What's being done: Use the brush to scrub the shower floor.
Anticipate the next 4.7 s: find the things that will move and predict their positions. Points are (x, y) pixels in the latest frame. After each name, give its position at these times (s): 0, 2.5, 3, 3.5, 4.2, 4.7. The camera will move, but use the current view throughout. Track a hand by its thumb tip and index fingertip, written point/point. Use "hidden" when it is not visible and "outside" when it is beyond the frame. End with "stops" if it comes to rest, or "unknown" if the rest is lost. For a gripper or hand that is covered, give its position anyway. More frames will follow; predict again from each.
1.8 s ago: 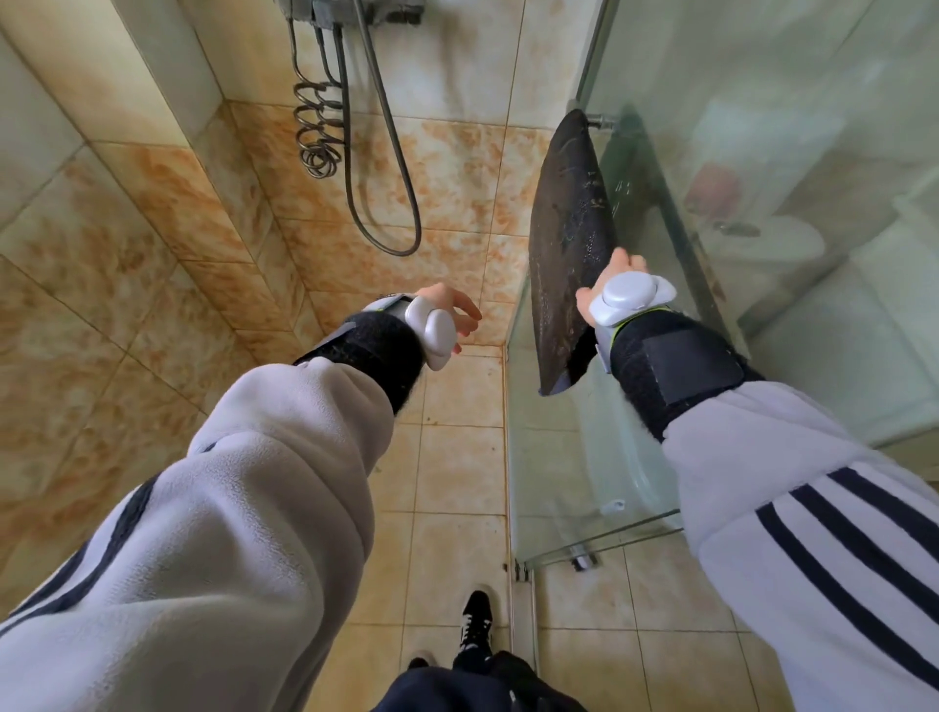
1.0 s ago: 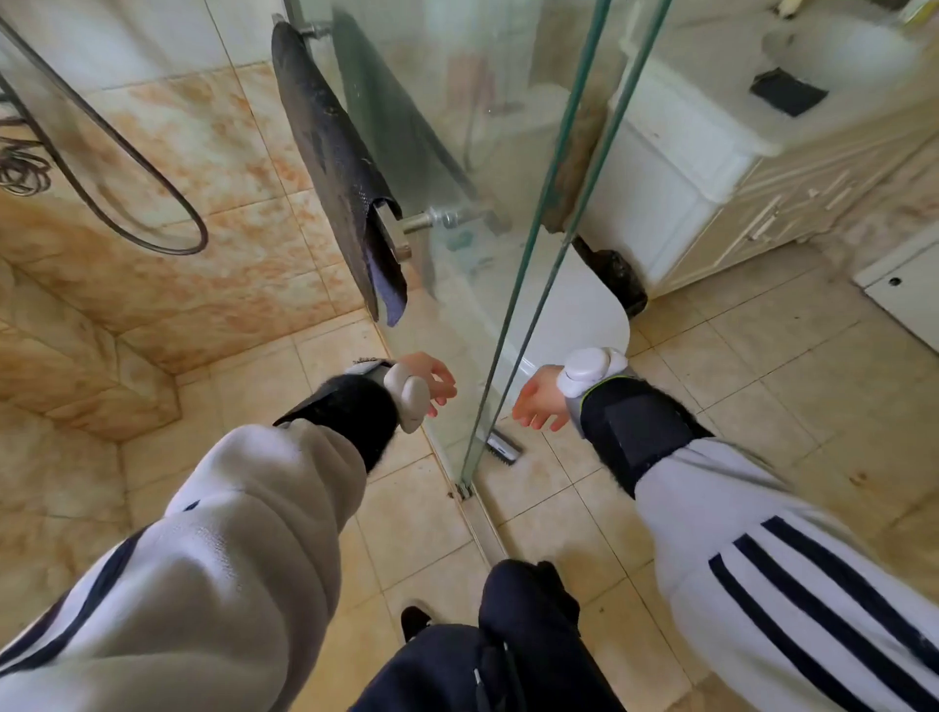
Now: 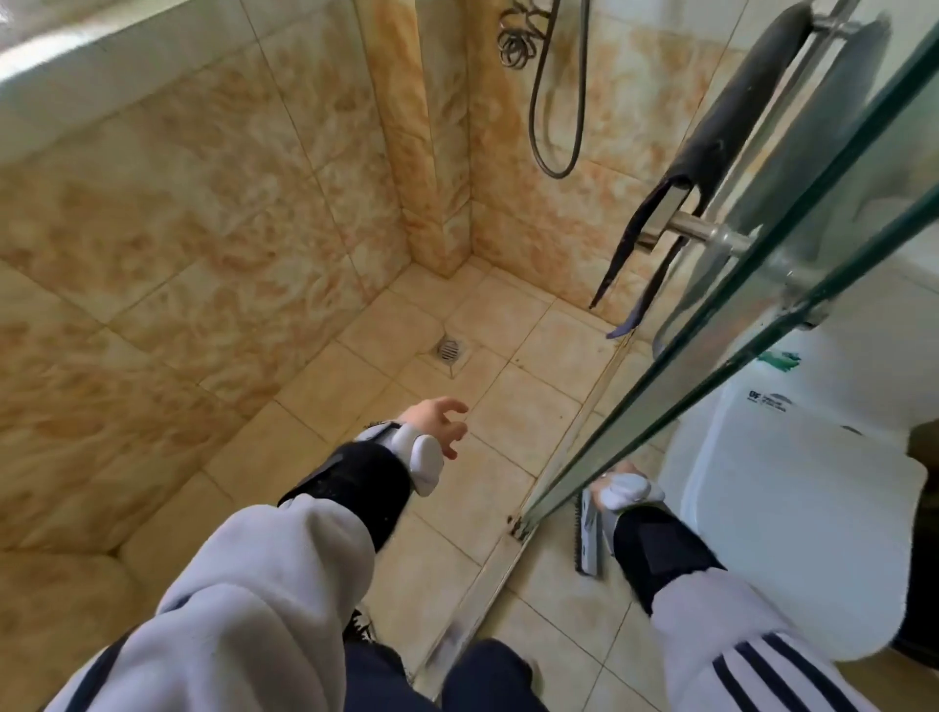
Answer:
long-handled floor brush: (590, 526) (322, 467) (390, 381) (326, 399) (243, 470) (358, 377)
left hand: (461, 426)/(468, 412) (220, 454)/(220, 472) (320, 371)/(330, 388) (246, 404)/(262, 408) (118, 496)/(135, 507) (270, 390)/(286, 389)

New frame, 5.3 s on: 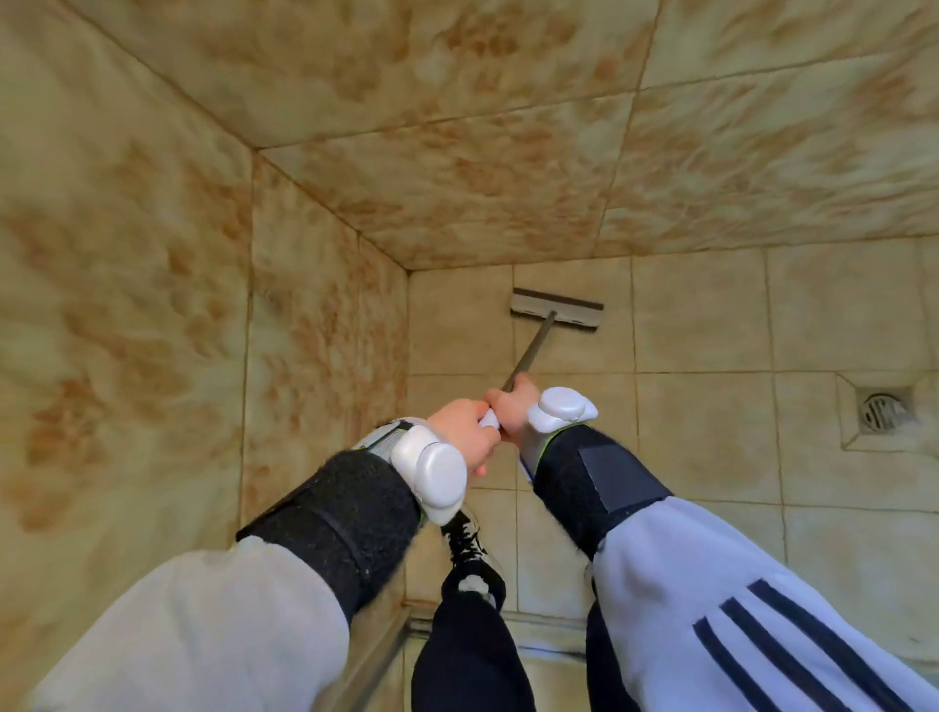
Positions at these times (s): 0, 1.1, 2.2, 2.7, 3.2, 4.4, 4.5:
long-handled floor brush: (537, 341) (853, 421) outside outside hidden hidden outside
left hand: (488, 430)/(495, 439) (759, 441)/(765, 442) (937, 470)/outside outside outside outside outside
right hand: (486, 401)/(498, 392) outside outside outside unknown

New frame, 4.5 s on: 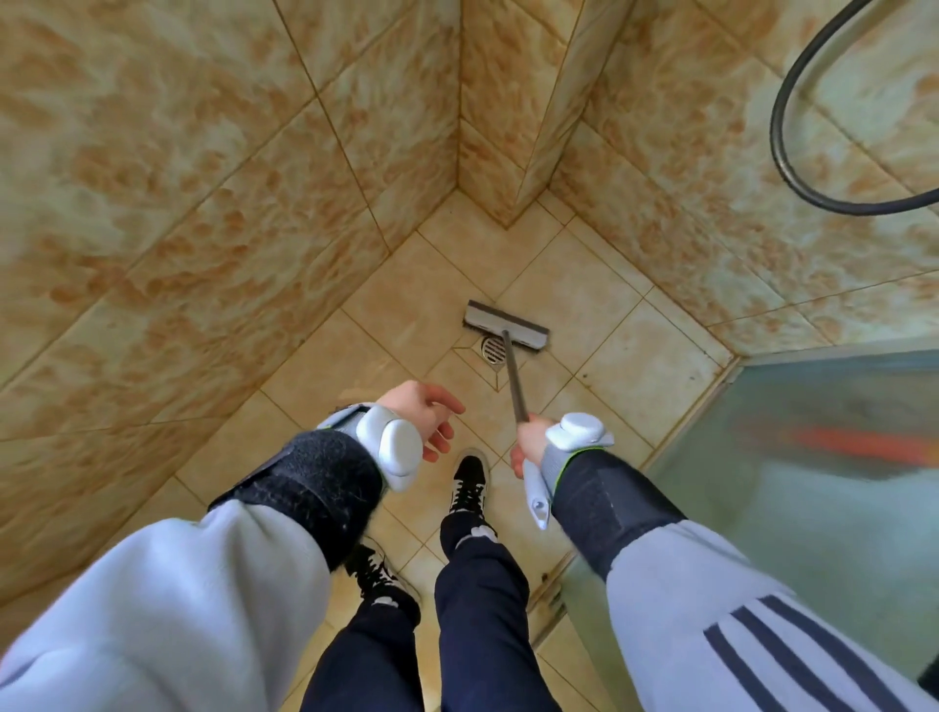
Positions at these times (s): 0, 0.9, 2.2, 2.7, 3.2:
long-handled floor brush: (514, 374) (678, 383) (416, 487) (251, 696) (390, 595)
left hand: (439, 407)/(464, 411) (640, 383)/(640, 410) (359, 535)/(352, 543) outside (373, 709)/(383, 690)
right hand: (520, 434)/(515, 414) (626, 399)/(623, 411) (381, 498)/(375, 520) outside (380, 651)/(383, 652)

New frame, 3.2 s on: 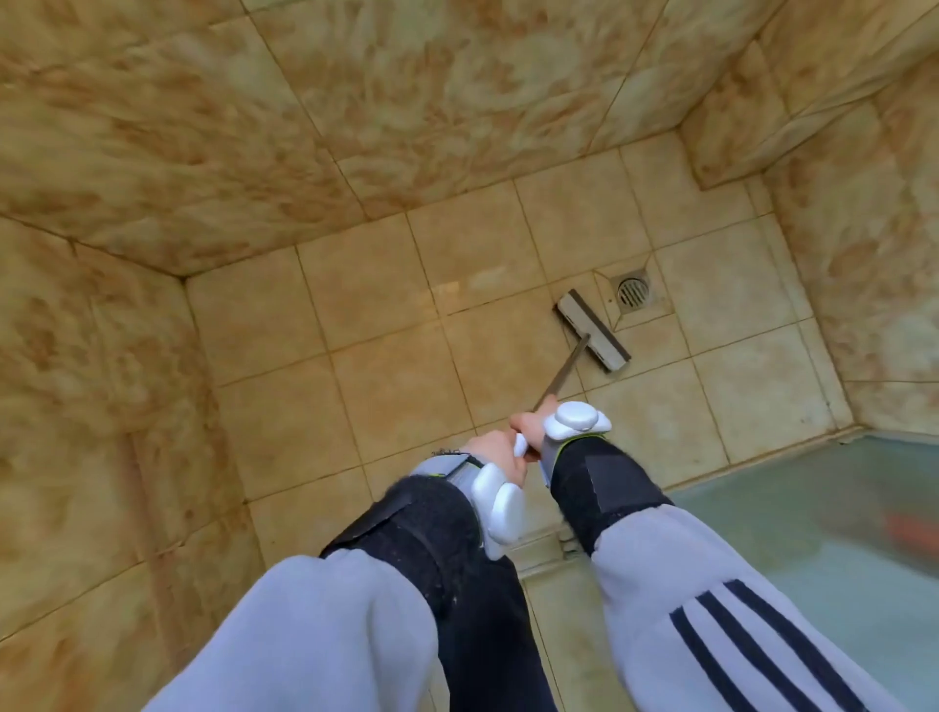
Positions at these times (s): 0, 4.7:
long-handled floor brush: (569, 363) outside
left hand: (516, 445)/(513, 447) outside
right hand: (514, 420)/(535, 410) outside

